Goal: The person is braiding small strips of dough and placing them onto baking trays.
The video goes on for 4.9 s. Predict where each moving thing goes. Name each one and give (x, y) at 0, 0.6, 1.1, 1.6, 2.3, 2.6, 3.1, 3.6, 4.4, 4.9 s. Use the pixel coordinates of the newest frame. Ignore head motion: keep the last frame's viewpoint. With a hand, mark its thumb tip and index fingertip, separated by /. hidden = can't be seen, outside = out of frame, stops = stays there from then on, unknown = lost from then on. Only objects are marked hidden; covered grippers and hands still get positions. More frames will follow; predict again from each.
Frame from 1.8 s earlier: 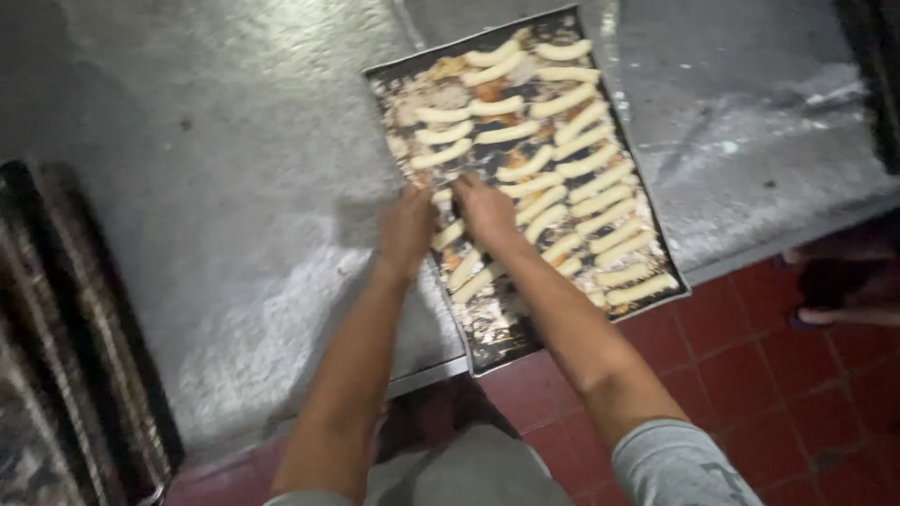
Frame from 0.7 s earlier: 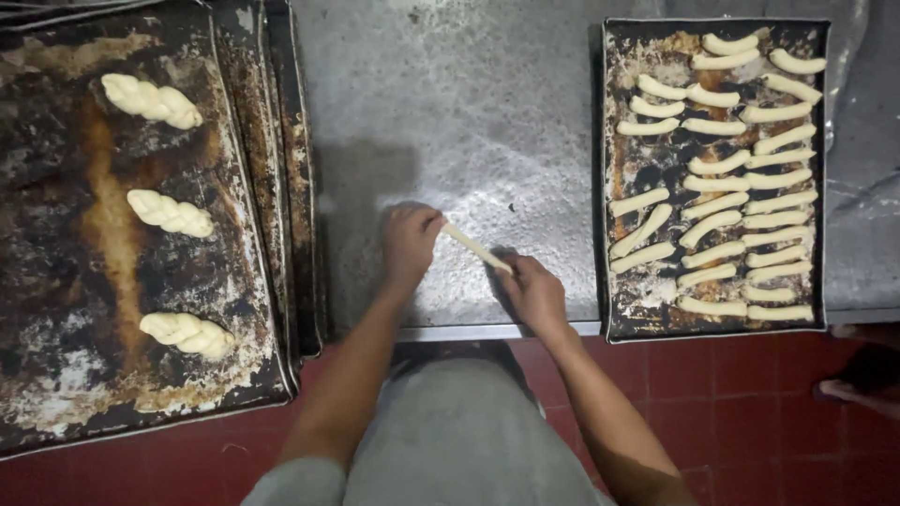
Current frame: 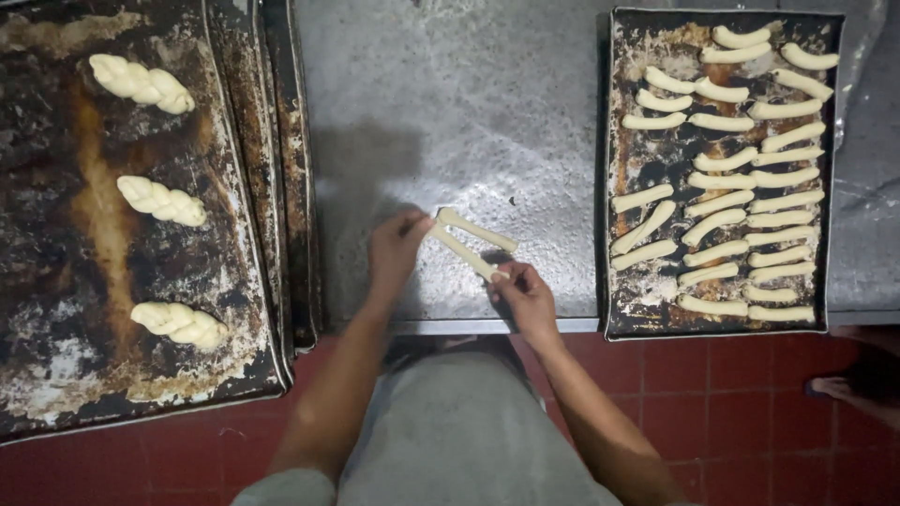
braided dough piece: hidden hidden (446, 239) (447, 240) (447, 243) (447, 245) (457, 249) (379, 255) (41, 349) (41, 349)
left hand: (433, 217)/(425, 214) (432, 222)/(405, 204) (445, 255)/(437, 241) (436, 273)/(431, 261) (452, 304)/(455, 293) (454, 281)/(453, 268) (425, 241)/(415, 225) (341, 273)/(338, 258) outside (596, 251)/(596, 237)
right hand: (489, 276)/(498, 276) (505, 279)/(518, 268) (452, 306)/(462, 283) (471, 279)/(481, 252) (456, 308)/(454, 294) (446, 291)/(462, 273) (503, 256)/(506, 229) (398, 265)/(403, 236) (162, 329)/(157, 318) (667, 279)/(671, 276)

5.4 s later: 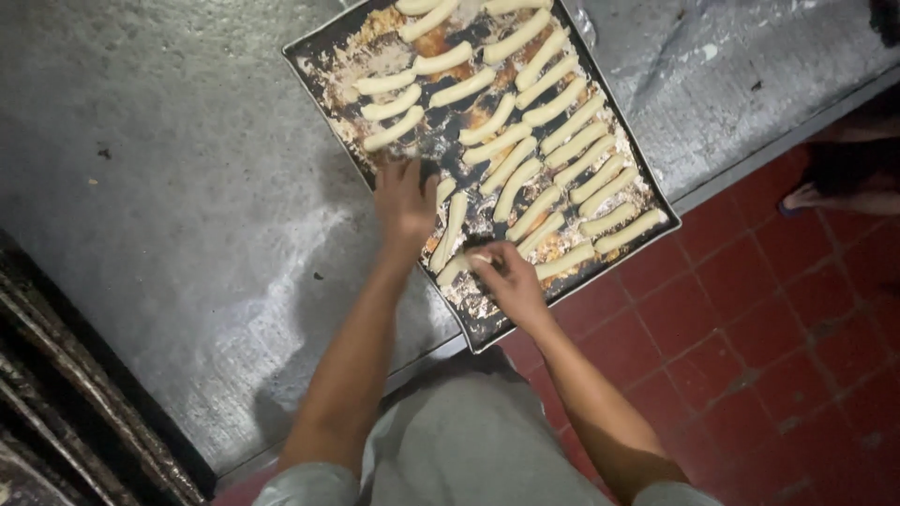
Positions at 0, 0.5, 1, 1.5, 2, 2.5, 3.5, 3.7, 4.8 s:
dough strip: (394, 132) (360, 169) (156, 480) (178, 421) (114, 454) (114, 454) (140, 449) hidden hidden
dough strip: (392, 107) (392, 107) (267, 284) (284, 321) (299, 354) (281, 327) (290, 344) hidden hidden
dough strip: (456, 267) hidden hidden hidden hidden (339, 357) (290, 353) hidden hidden
left hand: (432, 175)/(420, 165) (362, 191)/(342, 169) (200, 429)/(198, 422) (264, 377)/(262, 372) (258, 344)/(264, 341) (336, 358)/(347, 344) (264, 378)/(242, 366) (249, 384)/(248, 377) (309, 376)/(300, 359)
right hand: (466, 263)/(474, 254) (439, 112)/(453, 116) (269, 285)/(262, 269) (262, 346)/(261, 344) (314, 368)/(314, 345) (332, 354)/(331, 334) (337, 361)/(345, 351) (313, 400)/(313, 359) (311, 391)/(308, 371)

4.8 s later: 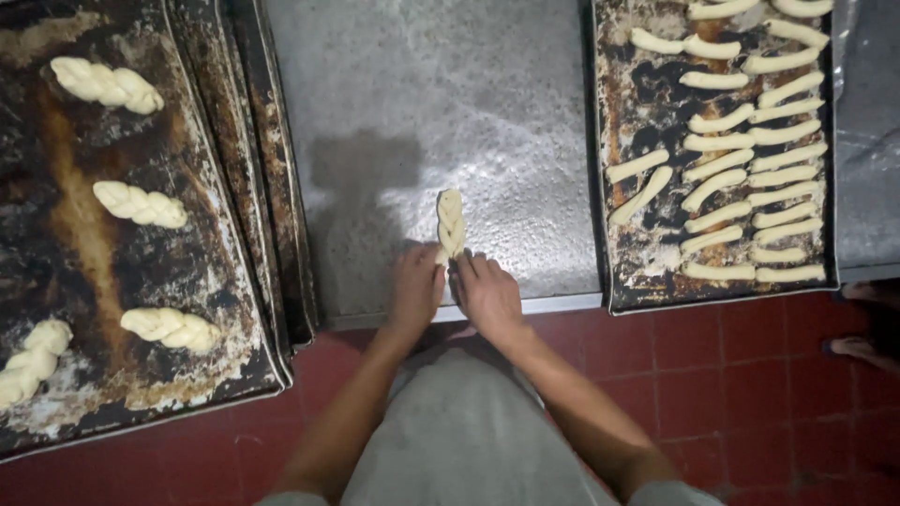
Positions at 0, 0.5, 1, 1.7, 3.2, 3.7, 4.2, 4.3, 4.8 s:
braided dough piece: (450, 225) (453, 225) (457, 236) outside hidden hidden hidden hidden (29, 231)
dough strip: (657, 44) (657, 44) (657, 44) hidden (674, 47) (434, 174) (383, 232) (375, 241) (445, 226)
dough strip: (712, 49) (712, 49) (712, 49) (712, 49) (712, 49) (712, 49) (640, 78) (538, 116) (517, 168)
dough strip: (643, 195) (643, 195) (643, 195) (643, 195) (752, 220) hidden hidden hidden hidden
left hand: (445, 267)/(443, 248) (452, 271)/(451, 267) (416, 232)/(409, 217) outside (658, 51)/(649, 43) (432, 172)/(419, 168) (396, 242)/(391, 253) (388, 231)/(374, 221) (436, 247)/(430, 235)
right hand: (455, 276)/(458, 258) (452, 267)/(467, 255) (486, 256)/(503, 213) (50, 234)/(43, 206) (764, 182)/(746, 190) (764, 19)/(756, 28) (644, 68)/(656, 32) (563, 98)/(549, 97) (467, 218)/(453, 206)

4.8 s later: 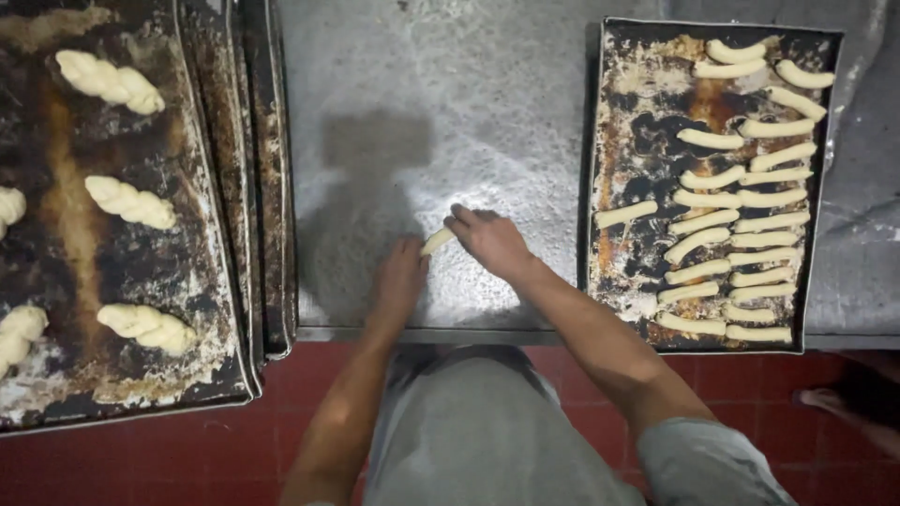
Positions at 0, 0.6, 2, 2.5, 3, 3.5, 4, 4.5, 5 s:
dough strip: (515, 193) (488, 243) (498, 242) hidden hidden hidden hidden hidden hidden
braided dough piece: hidden hidden hidden (461, 241) (463, 250) (467, 250) (467, 252) (469, 256) (471, 260)
left hand: (427, 259)/(422, 246) (455, 216)/(452, 216) (444, 252)/(424, 224) (468, 253)/(461, 244) (441, 259)/(434, 237) (461, 290)/(458, 271) (458, 342)/(475, 300) (469, 228)/(477, 213) (436, 254)/(429, 233)
right hand: (460, 236)/(448, 222) (486, 269)/(494, 260) (523, 271)/(531, 264) (466, 301)/(481, 277) (482, 276)/(486, 253) (463, 298)/(474, 278) (483, 302)/(477, 296) (473, 288)/(480, 269) (498, 268)/(501, 228)

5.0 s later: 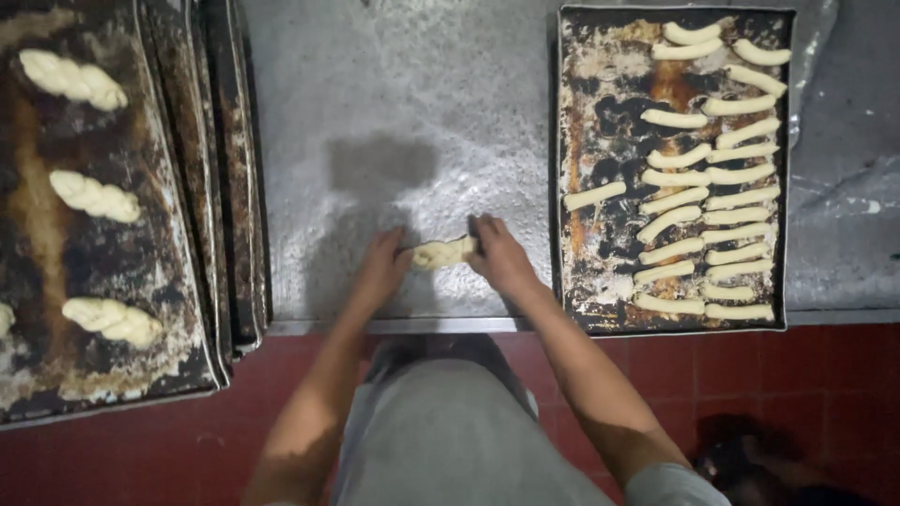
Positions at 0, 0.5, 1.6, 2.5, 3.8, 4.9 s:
braided dough piece: (443, 253) (244, 253) outside hidden hidden outside
dough strip: (593, 195) (593, 195) (593, 195) (593, 195) (451, 191) (364, 188)
dough strip: (686, 51) (686, 51) (686, 51) (686, 51) outside (441, 235)
left hand: (408, 249)/(402, 229) (236, 252)/(242, 235) outside (437, 171)/(426, 149) (450, 197)/(448, 204) (383, 243)/(385, 232)
right hand: (468, 258)/(470, 219) (302, 254)/(288, 204) outside (688, 225)/(692, 224) outside (415, 248)/(420, 199)

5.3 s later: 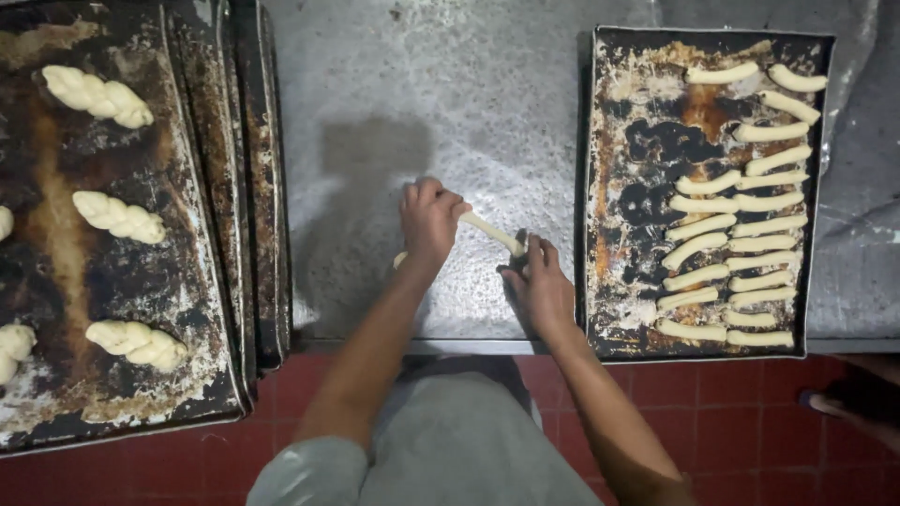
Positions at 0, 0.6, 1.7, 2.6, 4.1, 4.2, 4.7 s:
braided dough piece: hidden hidden (456, 237) (459, 240) (610, 139) (632, 105) (641, 96)
left hand: (467, 206)/(458, 201) (419, 201)/(411, 195) (457, 248)/(454, 242) (444, 282)/(440, 264) (590, 125)/(589, 113) (613, 94)/(617, 77) (694, 179)/(669, 163)
right hand: (502, 274)/(530, 236) (515, 282)/(522, 283) (461, 291)/(482, 268) (459, 302)/(459, 279) (620, 158)/(635, 135) (640, 130)/(660, 105) (723, 205)/(723, 194)

